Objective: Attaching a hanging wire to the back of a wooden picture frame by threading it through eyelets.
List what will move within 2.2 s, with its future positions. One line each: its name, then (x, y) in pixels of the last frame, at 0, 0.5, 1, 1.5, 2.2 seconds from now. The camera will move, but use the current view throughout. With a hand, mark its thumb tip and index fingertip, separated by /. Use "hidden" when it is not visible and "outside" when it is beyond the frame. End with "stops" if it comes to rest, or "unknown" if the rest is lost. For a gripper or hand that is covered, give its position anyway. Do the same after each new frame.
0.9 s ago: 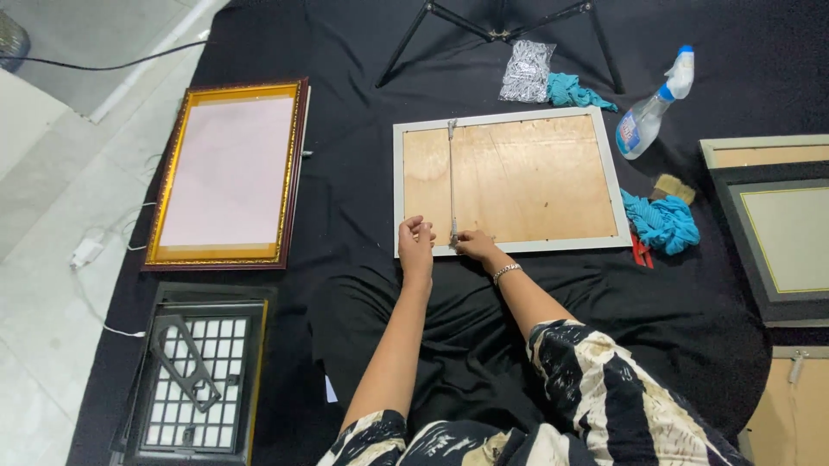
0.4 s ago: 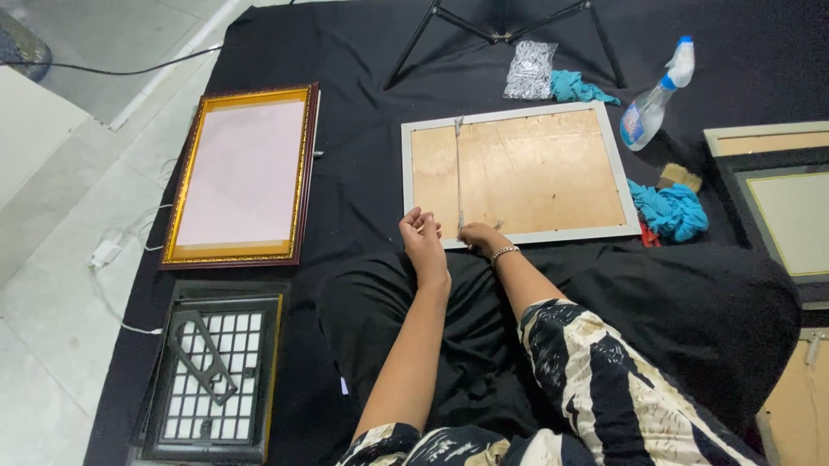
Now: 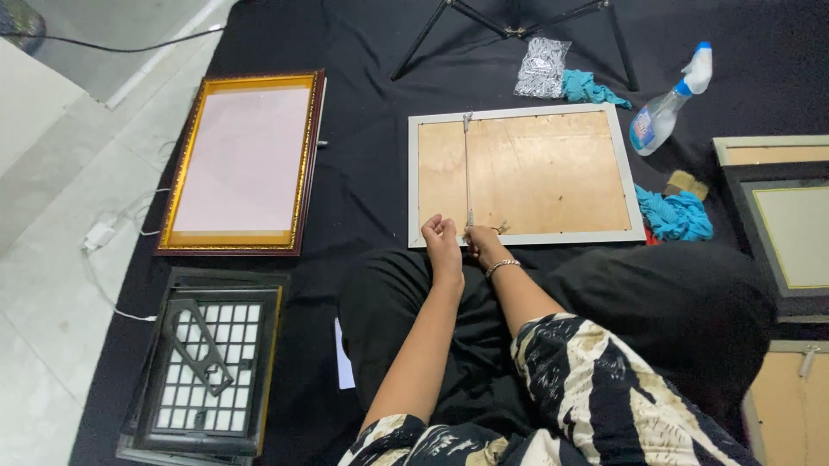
left hand: (450, 222)/(440, 217) (434, 215)/(424, 215) (460, 215)/(462, 214) (467, 215)/(460, 217) (458, 211)/(457, 214)

